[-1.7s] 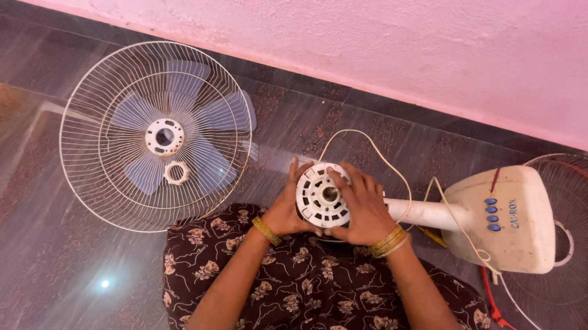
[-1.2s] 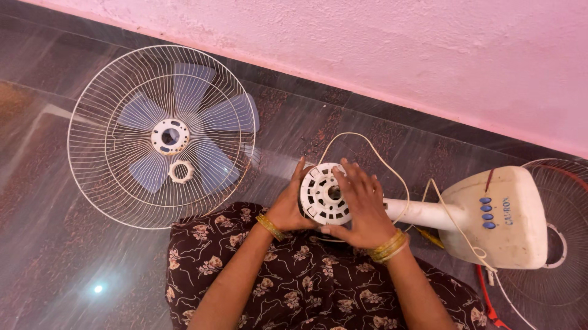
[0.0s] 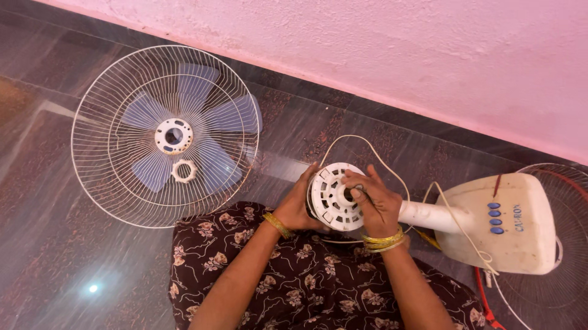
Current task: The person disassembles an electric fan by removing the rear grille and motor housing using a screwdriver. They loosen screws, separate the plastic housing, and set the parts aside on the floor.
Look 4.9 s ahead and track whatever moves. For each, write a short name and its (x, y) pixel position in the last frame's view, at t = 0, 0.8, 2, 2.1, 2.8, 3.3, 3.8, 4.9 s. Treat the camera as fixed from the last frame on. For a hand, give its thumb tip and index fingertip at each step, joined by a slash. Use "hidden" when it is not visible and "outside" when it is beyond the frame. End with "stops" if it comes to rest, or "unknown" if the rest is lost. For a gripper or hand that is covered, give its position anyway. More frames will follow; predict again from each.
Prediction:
white cup-shaped motor housing: (312, 197) (281, 138) (315, 140) (315, 140) (345, 146) (294, 106) (274, 105) (273, 104)
round white slotted motor plate: (340, 196) (390, 190) (347, 201) (348, 200) (346, 202) (347, 202) (348, 201) (354, 203)
table fan body with base, neck and motor: (473, 221) (488, 225) (481, 221) (482, 221) (485, 219) (485, 215) (486, 214) (485, 220)
left hand: (329, 233)/(313, 161) (303, 164)/(251, 123) (320, 211)/(317, 187) (319, 205)/(317, 184) (331, 166)/(350, 120) (288, 134)/(289, 93) (285, 131)/(270, 92) (346, 231)/(352, 177)
right hand: (353, 189)/(348, 183) (417, 182)/(412, 174) (357, 191)/(353, 185) (356, 191)/(353, 185) (354, 194)/(352, 188) (354, 193)/(351, 187) (355, 193)/(352, 187) (379, 212)/(387, 183)

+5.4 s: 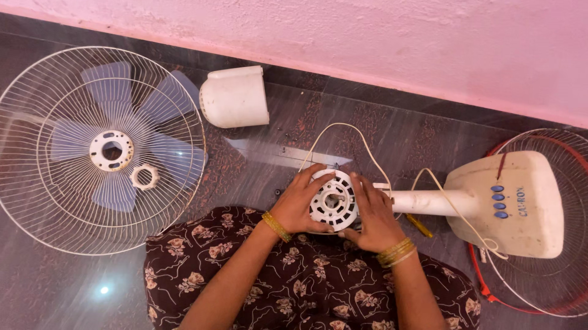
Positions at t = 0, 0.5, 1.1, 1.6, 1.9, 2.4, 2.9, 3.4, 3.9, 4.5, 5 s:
round white slotted motor plate: (333, 200) (334, 201) (334, 202) (334, 200) (335, 199) (334, 198) (333, 197) (331, 196) (332, 197) (385, 173) (330, 194)
left hand: (330, 230)/(333, 173) (329, 238)/(327, 174) (331, 238)/(325, 177) (326, 232)/(325, 179) (327, 231)/(326, 178) (328, 240)/(319, 167) (326, 237)/(315, 163) (320, 230)/(304, 161) (322, 212)/(320, 177) (322, 219)/(320, 169) (322, 208)/(319, 177)
right hand: (339, 235)/(352, 174) (340, 234)/(355, 176) (342, 234)/(352, 175) (345, 231)/(360, 179) (345, 231)/(362, 179) (348, 228)/(362, 181) (348, 226)/(361, 183) (348, 227)/(361, 182) (350, 227)/(361, 182) (399, 215)/(412, 164) (350, 225)/(357, 174)

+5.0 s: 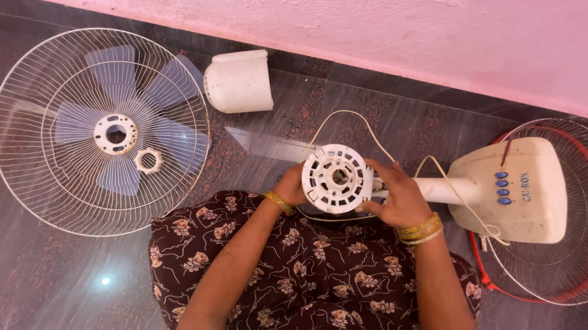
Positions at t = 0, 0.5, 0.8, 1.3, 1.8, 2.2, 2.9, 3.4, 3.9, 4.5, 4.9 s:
yellow-handled screwdriver: (424, 214) (424, 214) (424, 214) (424, 214) (424, 214) (424, 214) (424, 214) (424, 214) (424, 214) (424, 214) (420, 231)
left hand: (326, 195)/(324, 165) (326, 192)/(324, 164) (326, 191)/(325, 164) (326, 198)/(324, 161) (326, 194)/(325, 162) (327, 195)/(324, 163) (323, 203)/(322, 157) (310, 192)/(316, 144) (342, 212)/(340, 163) stops
right hand: (356, 210)/(363, 160) (358, 210)/(363, 162) (359, 210)/(365, 162) (361, 211)/(369, 163) (357, 209)/(363, 164) (358, 209)/(364, 164) (359, 209)/(365, 164) (359, 207)/(363, 165) (359, 209)/(364, 164) (439, 239)/(438, 222) (424, 241)/(419, 224)

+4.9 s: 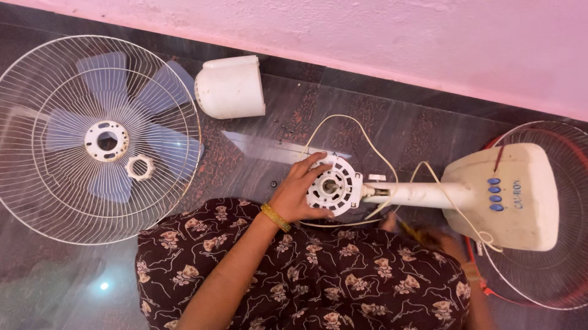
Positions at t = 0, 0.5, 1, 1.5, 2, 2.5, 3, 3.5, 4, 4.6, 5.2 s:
yellow-handled screwdriver: (413, 234) (455, 234) (308, 122) (289, 133) (343, 118) (336, 160) (331, 159) (329, 158) (337, 157) (334, 172) (340, 168)
right hand: (418, 243)/(413, 225) (448, 239)/(438, 233) (306, 133)/(304, 121) (301, 133)/(296, 127) (337, 133)/(339, 135) (334, 177)/(338, 171) (332, 176)/(336, 169) (330, 173)/(337, 164) (336, 173)/(340, 167) (343, 180)/(336, 170) (343, 177)/(339, 166)

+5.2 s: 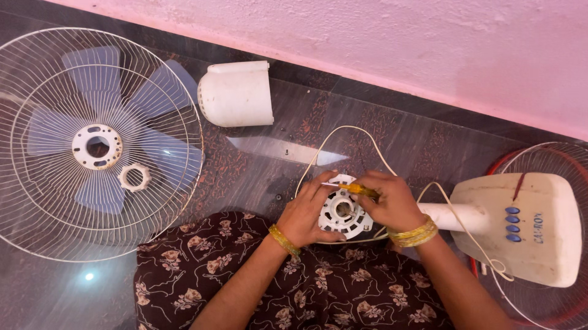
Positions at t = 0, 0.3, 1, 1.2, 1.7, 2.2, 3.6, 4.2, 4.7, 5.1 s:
yellow-handled screwdriver: (354, 189) (381, 196) (363, 201) (361, 201) (365, 201) (360, 197) stops
right hand: (355, 198)/(351, 185) (395, 211)/(385, 190) (378, 211)/(368, 200) (376, 213)/(365, 200) (367, 210)/(376, 197) (377, 213)/(375, 196) (366, 213)/(366, 186) (369, 211)/(377, 200) (363, 207)/(364, 192) (373, 216)/(369, 187)

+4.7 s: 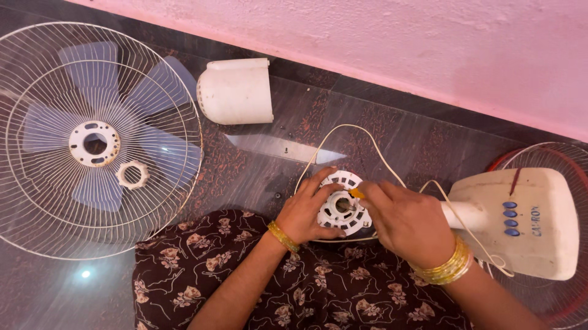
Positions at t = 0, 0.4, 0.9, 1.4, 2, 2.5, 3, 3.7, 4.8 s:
right hand: (363, 203)/(364, 188) (373, 212)/(369, 183) (362, 206)/(364, 178) (372, 207)/(378, 198) (369, 204)/(377, 192) (369, 202)/(375, 191) (367, 203)/(361, 189) (362, 203)/(359, 188) (353, 206)/(369, 197)

